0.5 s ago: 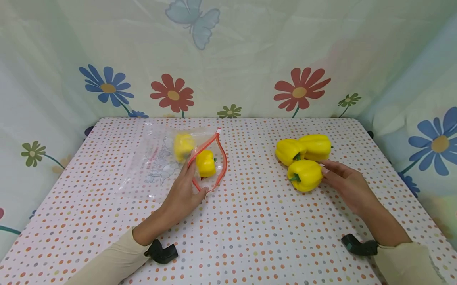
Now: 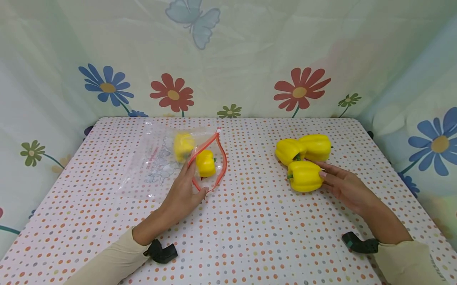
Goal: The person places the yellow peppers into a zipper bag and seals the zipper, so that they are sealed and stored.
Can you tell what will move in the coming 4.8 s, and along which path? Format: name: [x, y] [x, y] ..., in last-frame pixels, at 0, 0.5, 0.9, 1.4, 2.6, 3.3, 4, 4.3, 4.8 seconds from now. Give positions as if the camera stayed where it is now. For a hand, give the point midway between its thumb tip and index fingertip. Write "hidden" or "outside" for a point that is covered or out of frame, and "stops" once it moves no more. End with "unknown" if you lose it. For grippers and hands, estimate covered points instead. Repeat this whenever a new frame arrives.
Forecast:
yellow bell pepper: [305, 176] [301, 177] [293, 173] [280, 166] [248, 158] [234, 157] [223, 161] [220, 162] [217, 162]
yellow bell pepper: [206, 164] [206, 164] [206, 164] [206, 164] [206, 164] [206, 164] [202, 165] [196, 166] [190, 166]
right hand: [327, 167] [323, 169] [315, 165] [300, 159] [268, 151] [253, 151] [242, 155] [240, 156] [235, 156]

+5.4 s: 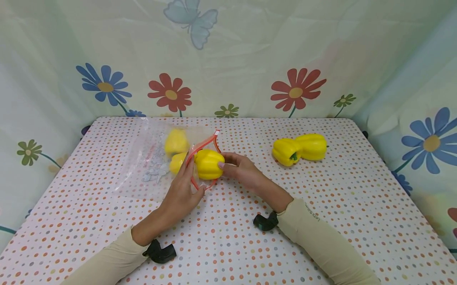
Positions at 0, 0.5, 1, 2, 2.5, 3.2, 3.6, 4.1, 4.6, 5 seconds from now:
yellow bell pepper: [210, 165] [213, 160] [211, 157] [208, 158] stops
right hand: [228, 160] [233, 156] [230, 153] [237, 152] [234, 150] [232, 150] [241, 144] [265, 139] [293, 141] [317, 143]

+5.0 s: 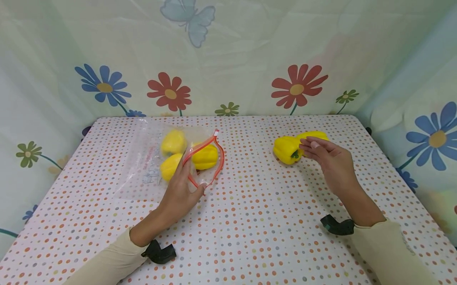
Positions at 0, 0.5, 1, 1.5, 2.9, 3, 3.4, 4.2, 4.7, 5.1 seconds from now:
yellow bell pepper: [287, 150] [287, 150] [287, 150] [288, 149] [275, 147] [273, 148] [262, 150] [241, 153] [231, 157] [228, 155]
right hand: [319, 141] [325, 149] [316, 151] [311, 145] [295, 141] [293, 141] [283, 144] [260, 147] [249, 149] [246, 149]

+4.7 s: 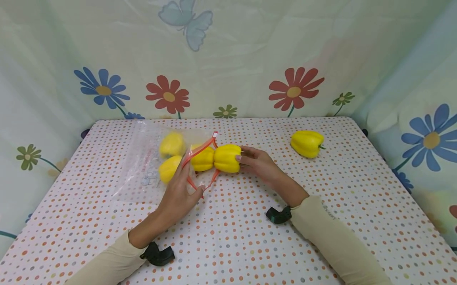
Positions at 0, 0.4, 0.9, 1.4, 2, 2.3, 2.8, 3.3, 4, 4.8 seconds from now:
yellow bell pepper: [201, 158] [199, 158] [190, 156] [186, 155] [183, 154] [180, 153] [176, 153] stops
yellow bell pepper: [228, 158] [225, 157] [218, 159] [214, 159] [211, 160] [207, 161] [204, 161] [205, 163] [203, 166] [201, 167]
yellow bell pepper: [171, 169] [171, 169] [166, 172] [164, 174] stops
yellow bell pepper: [172, 145] [172, 145] [168, 145] [164, 145] [162, 145] [159, 145] [155, 144] stops
right hand: [247, 151] [244, 151] [238, 152] [233, 152] [230, 153] [225, 154] [222, 155] [228, 151] [229, 153] [236, 150]

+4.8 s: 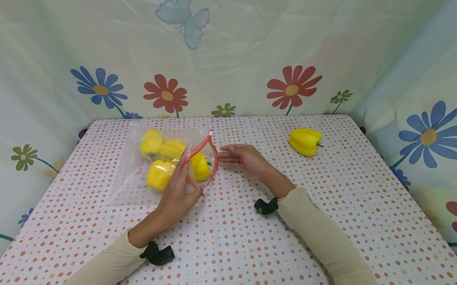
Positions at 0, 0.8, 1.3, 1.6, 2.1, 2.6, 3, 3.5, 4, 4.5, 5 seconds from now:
yellow bell pepper: [306, 142] [306, 142] [306, 142] [306, 142] [306, 142] [304, 142] [299, 140] [282, 141] [260, 148] [239, 153] [224, 155]
right hand: [235, 149] [288, 132] [324, 125] [343, 124] [332, 131] [327, 135] [321, 134] [304, 136] [281, 142] [260, 147] [245, 149]

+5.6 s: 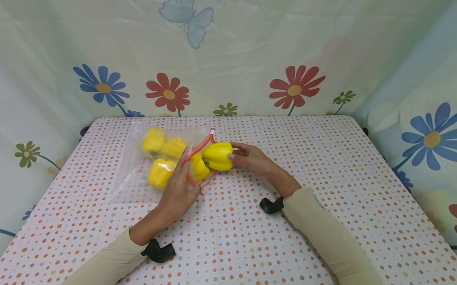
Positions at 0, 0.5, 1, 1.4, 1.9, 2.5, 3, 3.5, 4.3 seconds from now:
clear zipper bag with red seal: [164, 162] [164, 163] [164, 162] [163, 163] [163, 163] [162, 165] [161, 166] [160, 169] [157, 171]
yellow bell pepper: [174, 149] [174, 149] [174, 149] [174, 149] [174, 149] [170, 149] [168, 151] [165, 152] [160, 154]
yellow bell pepper: [199, 166] [195, 167] [194, 169] [192, 170] [192, 170] [192, 170] [188, 171] [181, 172] [176, 173]
yellow bell pepper: [218, 156] [212, 157] [209, 156] [207, 155] [206, 154] [204, 153] [201, 154] [198, 156] [191, 156]
yellow bell pepper: [162, 174] [160, 174] [159, 173] [158, 174] [158, 174] [158, 174] [155, 176] [152, 177] [148, 180]
yellow bell pepper: [154, 141] [154, 141] [154, 141] [154, 141] [154, 141] [150, 142] [146, 144] [142, 146] [136, 150]
right hand: [238, 150] [233, 152] [229, 150] [227, 149] [236, 146] [232, 146] [229, 148] [226, 149] [221, 151]

